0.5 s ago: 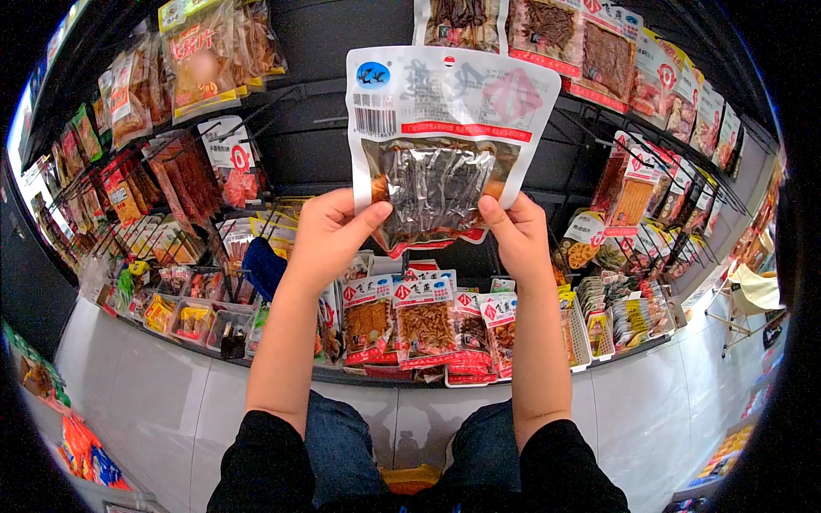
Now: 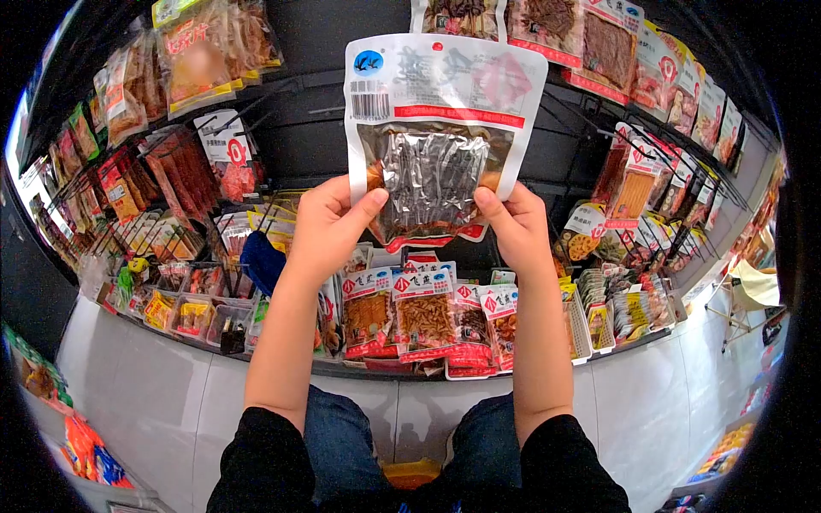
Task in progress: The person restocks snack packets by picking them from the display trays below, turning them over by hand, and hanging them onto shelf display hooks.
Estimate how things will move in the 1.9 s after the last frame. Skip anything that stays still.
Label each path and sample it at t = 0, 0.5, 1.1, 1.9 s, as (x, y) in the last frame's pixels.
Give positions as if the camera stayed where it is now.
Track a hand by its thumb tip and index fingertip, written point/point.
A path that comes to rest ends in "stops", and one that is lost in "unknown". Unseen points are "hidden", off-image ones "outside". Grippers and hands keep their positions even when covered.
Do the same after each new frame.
bunch of white and red clear snack packets: (437, 141) (434, 151) (433, 162) (437, 164)
right hand: (481, 189)/(472, 184) (480, 190)/(472, 186) (492, 191)/(478, 182) (500, 193)/(484, 180)

